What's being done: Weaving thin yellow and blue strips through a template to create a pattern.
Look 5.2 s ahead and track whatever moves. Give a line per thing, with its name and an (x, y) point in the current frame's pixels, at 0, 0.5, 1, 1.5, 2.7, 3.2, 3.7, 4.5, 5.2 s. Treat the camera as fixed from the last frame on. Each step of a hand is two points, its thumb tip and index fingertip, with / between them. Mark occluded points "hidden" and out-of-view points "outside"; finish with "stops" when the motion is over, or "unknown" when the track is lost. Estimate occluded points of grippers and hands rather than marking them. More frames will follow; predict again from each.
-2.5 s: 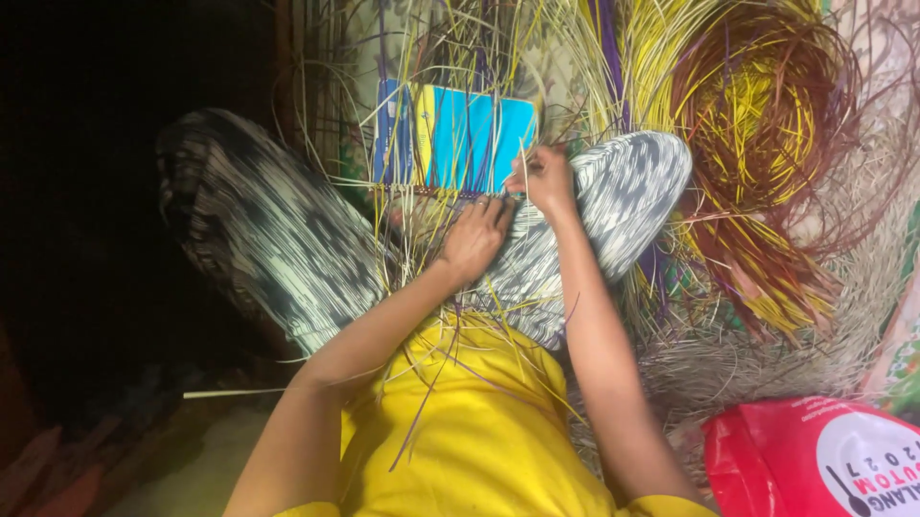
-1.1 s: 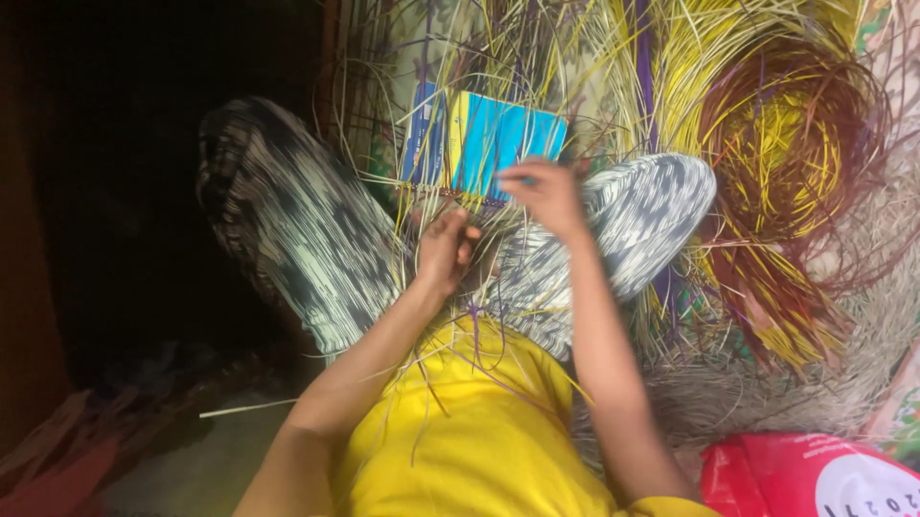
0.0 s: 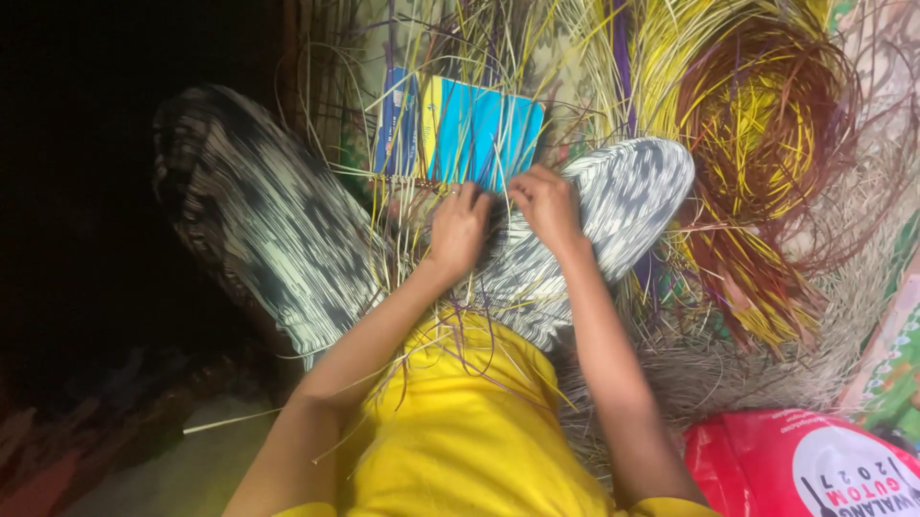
left hand: (488, 209)/(489, 208) (487, 205)/(487, 206) (492, 217)/(495, 210) (488, 237)/(486, 226) (485, 245)/(485, 209) (491, 247)/(482, 214) (475, 248)/(477, 244) (367, 219)/(350, 208) (370, 211)/(337, 185)
right hand: (509, 197)/(513, 192) (509, 196)/(503, 191) (505, 173)/(516, 156) (511, 129)/(512, 128) (484, 179)/(487, 178) (526, 80)/(512, 64) (499, 176)/(498, 175) (387, 171)/(378, 167) (345, 153)/(344, 160)

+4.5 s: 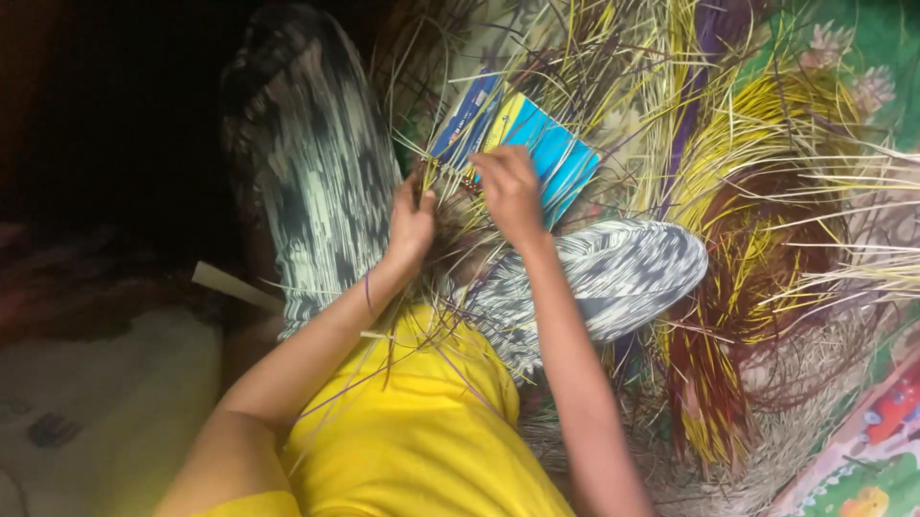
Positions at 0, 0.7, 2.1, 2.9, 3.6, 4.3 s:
left hand: (432, 197)/(418, 179) (435, 192)/(417, 153) (424, 173)/(424, 171) (446, 241)/(453, 215) (408, 182)/(407, 184) (273, 84)/(217, 59)
right hand: (479, 165)/(474, 158) (443, 130)/(438, 136) (424, 157)/(426, 152) (405, 147)/(402, 97) (430, 130)/(432, 134) (559, 192)/(558, 183)

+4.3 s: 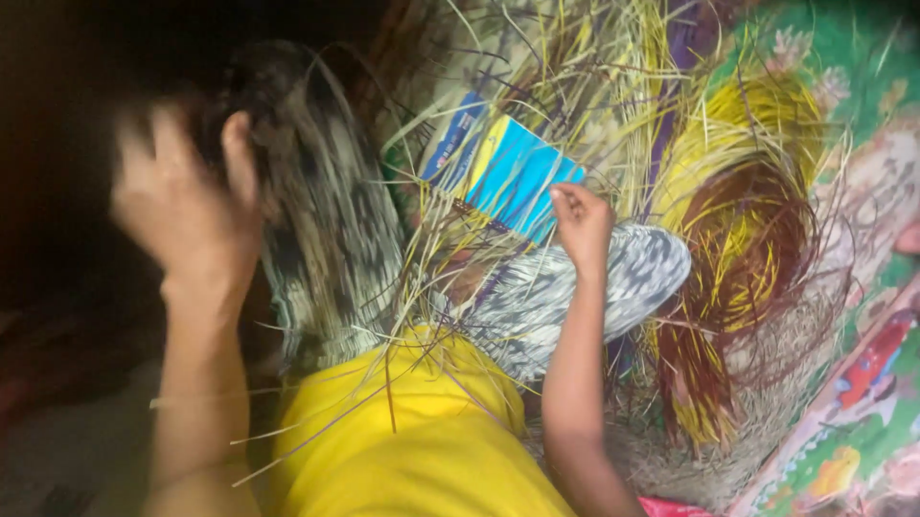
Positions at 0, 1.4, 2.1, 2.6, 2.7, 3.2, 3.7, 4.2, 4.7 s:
pale straw weaving strip: hidden hidden (646, 197) (653, 201) (656, 207) (622, 259) (527, 195) (549, 226) (522, 197)
left hand: (251, 120)/(190, 102) (538, 167)/(555, 109) (541, 167)/(551, 112) (544, 159)/(548, 112) (540, 157)/(550, 116) (592, 268)/(629, 258) (496, 135)/(479, 156) (539, 222)/(527, 221) (484, 184)/(474, 190)
right hand: (551, 198)/(549, 188) (539, 180)/(590, 161) (635, 208)/(635, 201) (652, 213)/(646, 209) (648, 214)/(648, 210) (604, 257)/(600, 249) (590, 246)/(592, 240) (565, 240)/(562, 234) (564, 255)/(564, 251)

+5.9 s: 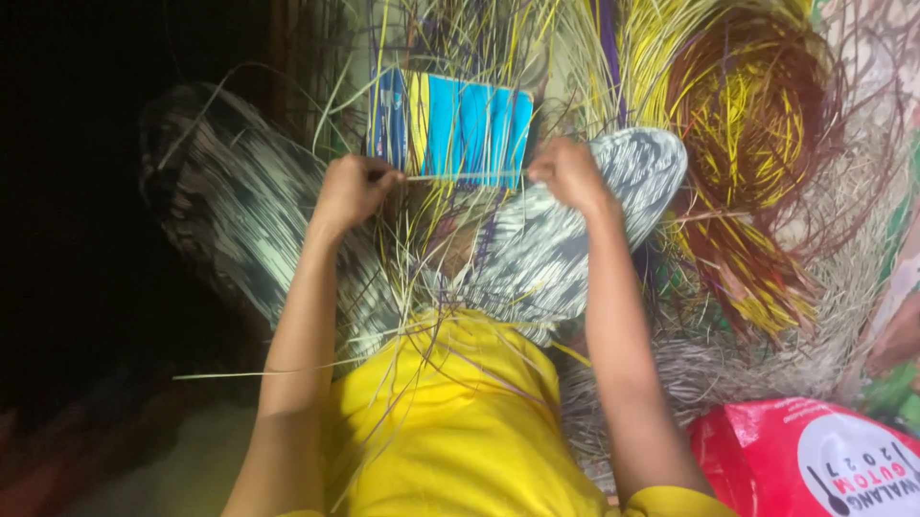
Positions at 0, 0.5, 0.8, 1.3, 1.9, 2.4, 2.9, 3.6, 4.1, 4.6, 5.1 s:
pale straw weaving strip: (463, 177) (485, 155) (475, 175) (460, 164) (454, 151) (448, 179) (450, 182) (431, 180) (420, 173) (435, 175) (442, 177)
left hand: (399, 183)/(397, 182) (392, 171)/(384, 170) (406, 173)/(396, 171) (396, 166)/(395, 171) (389, 166)/(387, 163) (384, 166)/(369, 160) (379, 178)/(362, 177) (378, 172)/(373, 172) (384, 170)/(381, 169) (382, 164)/(381, 164) (385, 167)/(387, 164)
right hand: (528, 177)/(527, 177) (587, 131)/(595, 125) (598, 126)/(603, 110) (647, 157)/(649, 151) (543, 102)/(547, 108) (524, 186)/(536, 178) (522, 176)/(521, 170) (480, 189)/(482, 187) (444, 174)/(440, 171) (402, 189)/(398, 185) (397, 186)/(394, 181)

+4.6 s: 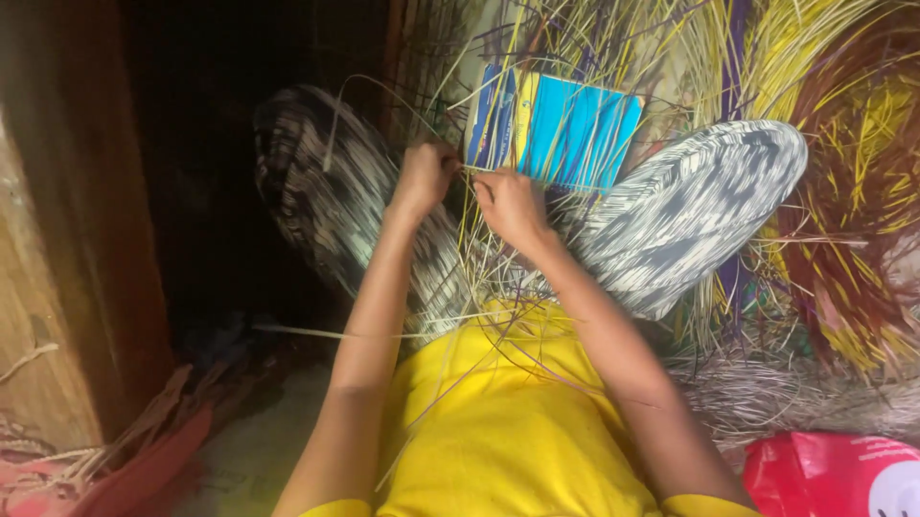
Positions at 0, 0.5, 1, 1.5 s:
right hand: (476, 189)/(472, 183) (471, 184)/(469, 179) (480, 170)/(478, 170) (480, 125)/(478, 128)

